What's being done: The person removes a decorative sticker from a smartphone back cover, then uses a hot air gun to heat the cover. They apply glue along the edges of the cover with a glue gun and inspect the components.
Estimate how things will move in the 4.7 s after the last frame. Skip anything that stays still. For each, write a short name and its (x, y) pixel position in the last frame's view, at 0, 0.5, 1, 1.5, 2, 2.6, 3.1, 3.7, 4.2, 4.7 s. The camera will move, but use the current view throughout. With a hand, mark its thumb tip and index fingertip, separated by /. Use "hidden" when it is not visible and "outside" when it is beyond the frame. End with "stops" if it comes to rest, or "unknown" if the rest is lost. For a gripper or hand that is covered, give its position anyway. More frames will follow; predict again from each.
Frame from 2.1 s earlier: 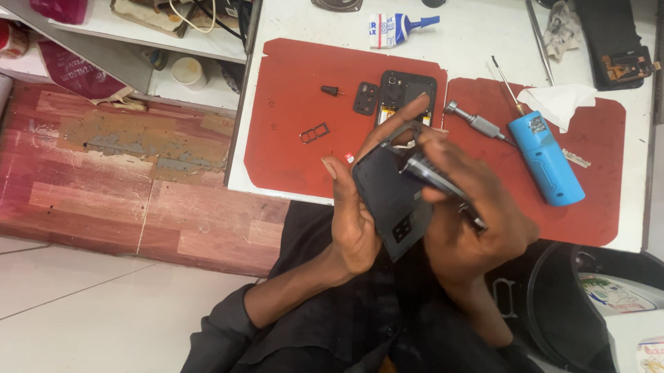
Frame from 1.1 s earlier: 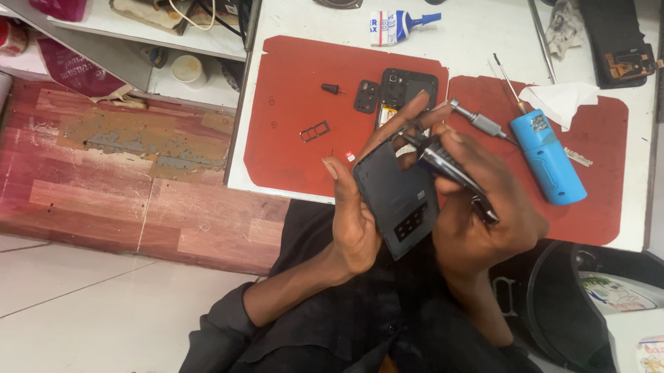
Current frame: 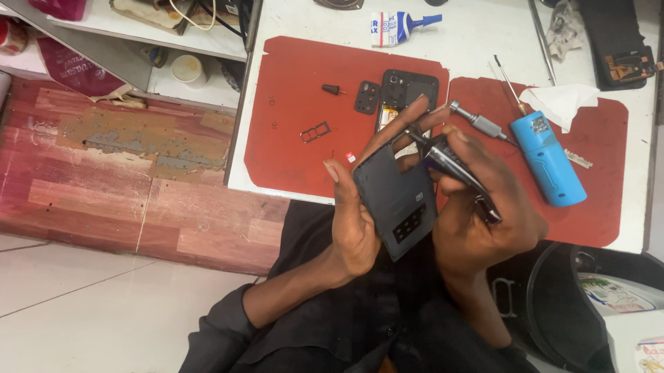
dark gray phone back cover: (395, 193) (395, 194) (386, 185) (451, 187) (416, 166) (409, 160) (413, 160) (410, 159) stops
black glue tube: (453, 168) (456, 169) (518, 194) (610, 139) (494, 186) (400, 209) (405, 208) stops
left hand: (317, 166)/(418, 109) (318, 167)/(417, 113) (305, 162)/(382, 95) (320, 148)/(395, 84) (395, 125)/(458, 106) (386, 114)/(449, 106) (388, 117)/(447, 107) (386, 121)/(444, 107) (385, 122)/(442, 105) (381, 122)/(440, 102)
right hand: (446, 156)/(460, 141) (462, 152)/(469, 130) (516, 196)/(520, 163) (632, 170)/(602, 126) (480, 198)/(493, 148) (400, 187)/(398, 171) (404, 187)/(403, 171) (400, 184)/(406, 170) stops

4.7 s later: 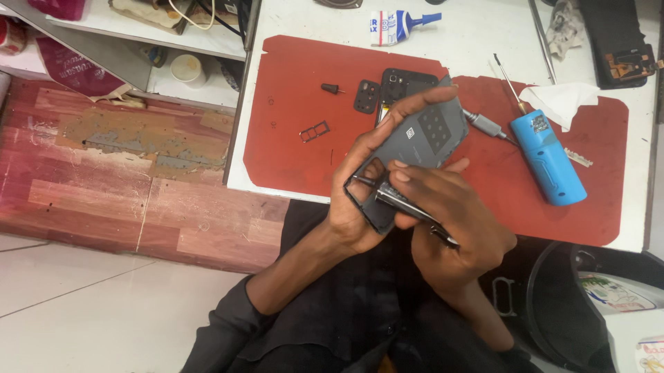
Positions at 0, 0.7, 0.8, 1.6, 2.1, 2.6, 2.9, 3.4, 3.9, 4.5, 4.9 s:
black glue tube: (408, 208) (428, 186) (423, 194) (435, 180) (441, 175) (444, 172) (450, 167) (449, 164) (452, 160) (456, 154) (465, 152)
left hand: (379, 121)/(438, 101) (380, 121)/(439, 106) (381, 121)/(439, 106) (368, 115)/(437, 90) (366, 117)/(437, 93) (366, 116)/(437, 95) (366, 118)/(436, 98) (363, 118)/(425, 86) (364, 123)/(419, 90) (373, 126)/(420, 89) (378, 126)/(424, 86)
right hand: (402, 183)/(407, 170) (420, 179)/(422, 159) (415, 177)/(420, 160) (430, 169)/(431, 150) (434, 164)/(436, 146) (438, 159)/(442, 139) (441, 154)/(448, 135) (445, 151)/(448, 134) (456, 151)/(453, 128) (460, 148)/(458, 125) (465, 138)/(463, 120)

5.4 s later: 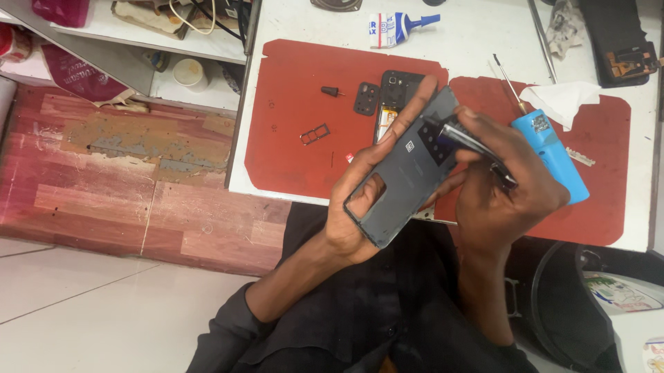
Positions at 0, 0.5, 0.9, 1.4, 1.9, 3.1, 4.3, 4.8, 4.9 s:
dark gray phone back cover: (409, 167) (410, 167) (410, 169) (410, 169) (412, 171) (412, 171) (412, 197) stops
black glue tube: (472, 145) (477, 138) (480, 134) (475, 144) (492, 124) (477, 145) (453, 160) stops
left hand: (381, 136)/(425, 87) (381, 138)/(422, 88) (384, 141)/(420, 89) (386, 140)/(425, 89) (387, 142)/(428, 93) (385, 146)/(425, 95) (382, 138)/(425, 102) stops
right hand: (478, 136)/(472, 111) (480, 134)/(475, 108) (486, 125)/(483, 104) (485, 128)/(480, 107) (498, 122)/(494, 97) (475, 131)/(475, 113) (451, 147)/(454, 125) (449, 145)/(456, 127) (448, 145)/(458, 129)

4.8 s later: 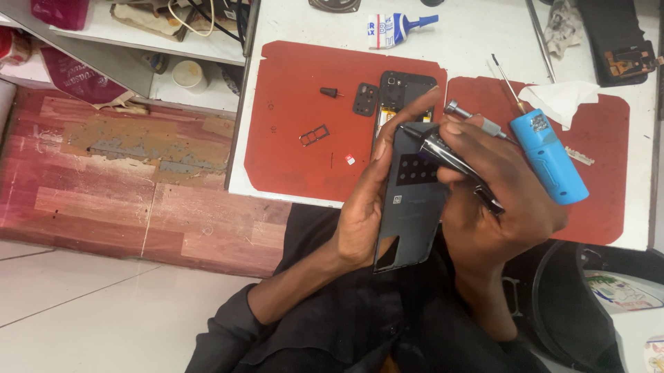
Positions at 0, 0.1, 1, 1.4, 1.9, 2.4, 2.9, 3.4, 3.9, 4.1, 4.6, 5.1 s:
black glue tube: (453, 162) (451, 163) (463, 171) (463, 176) (475, 168) (476, 169) (486, 158) (475, 165) (487, 154) (485, 156) (492, 153) (499, 155)
left hand: (378, 144)/(424, 105) (379, 144)/(424, 107) (384, 153)/(434, 104) (385, 160)/(431, 106) (387, 165)/(428, 108) (390, 171)/(429, 109) (386, 173)/(425, 107) (384, 173)/(423, 107) (383, 169)/(422, 107) (385, 171)/(422, 107) (385, 169)/(426, 110) (384, 176)/(417, 104)
right hand: (448, 146)/(454, 128) (446, 147)/(456, 130) (460, 150)/(469, 136) (458, 157)/(472, 140) (465, 153)/(479, 139) (470, 155)/(485, 139) (477, 148)/(489, 134) (470, 149)/(482, 133) (476, 145)/(490, 127) (477, 147)/(490, 129) (482, 139)/(496, 122) (496, 146)/(504, 130)

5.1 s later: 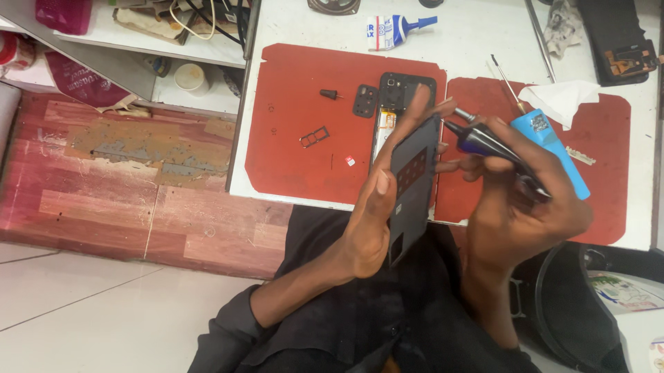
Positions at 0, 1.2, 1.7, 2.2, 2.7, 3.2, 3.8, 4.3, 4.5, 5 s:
dark gray phone back cover: (413, 190) (425, 175) (412, 157) stops
black glue tube: (497, 153) (609, 138) (417, 207) (403, 206) (405, 207) (412, 205) (422, 193) (425, 191) (422, 194) (427, 191)
left hand: (380, 176)/(414, 103) (384, 143)/(458, 112) (380, 126)/(432, 90) (378, 128)/(431, 95) (381, 131)/(432, 97) (377, 135)/(425, 92) (370, 133)/(422, 94) (362, 128)/(424, 95) stops
right hand: (494, 145)/(502, 128) (615, 166)/(621, 136) (415, 189)/(414, 173) (402, 192)/(399, 175) (404, 191)/(401, 175) (411, 186)/(410, 173) (421, 180)/(419, 165) (422, 180)/(421, 162) (422, 178)/(421, 162) (432, 176)/(427, 156)

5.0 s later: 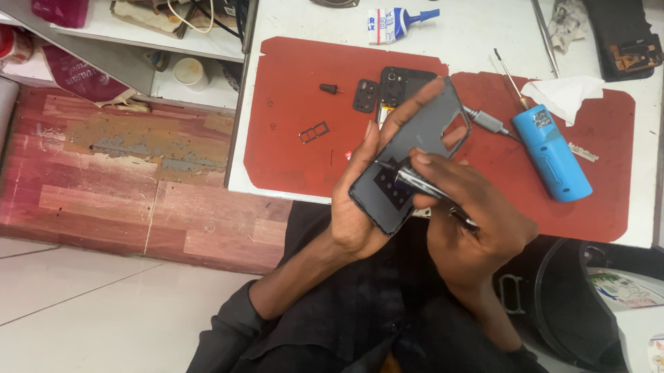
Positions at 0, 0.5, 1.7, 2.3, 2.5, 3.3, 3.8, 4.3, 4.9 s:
black glue tube: (427, 189) (439, 173) (442, 169) (446, 163) (456, 155) (458, 154) (462, 143) (465, 144) (468, 141)
left hand: (361, 124)/(427, 90) (361, 128)/(426, 93) (370, 130)/(423, 93) (375, 130)/(417, 89) (376, 132)/(418, 88) (377, 133)/(416, 97) (374, 135)/(416, 92) (376, 136)/(418, 94) (379, 138)/(420, 95)
right hand: (433, 174)/(428, 153) (440, 166)/(435, 141) (446, 160)/(442, 138) (456, 157)/(449, 130) (461, 150)/(458, 123) (464, 145)/(458, 120) (465, 144)/(462, 113) (468, 139)/(467, 112) (472, 135)/(471, 111)

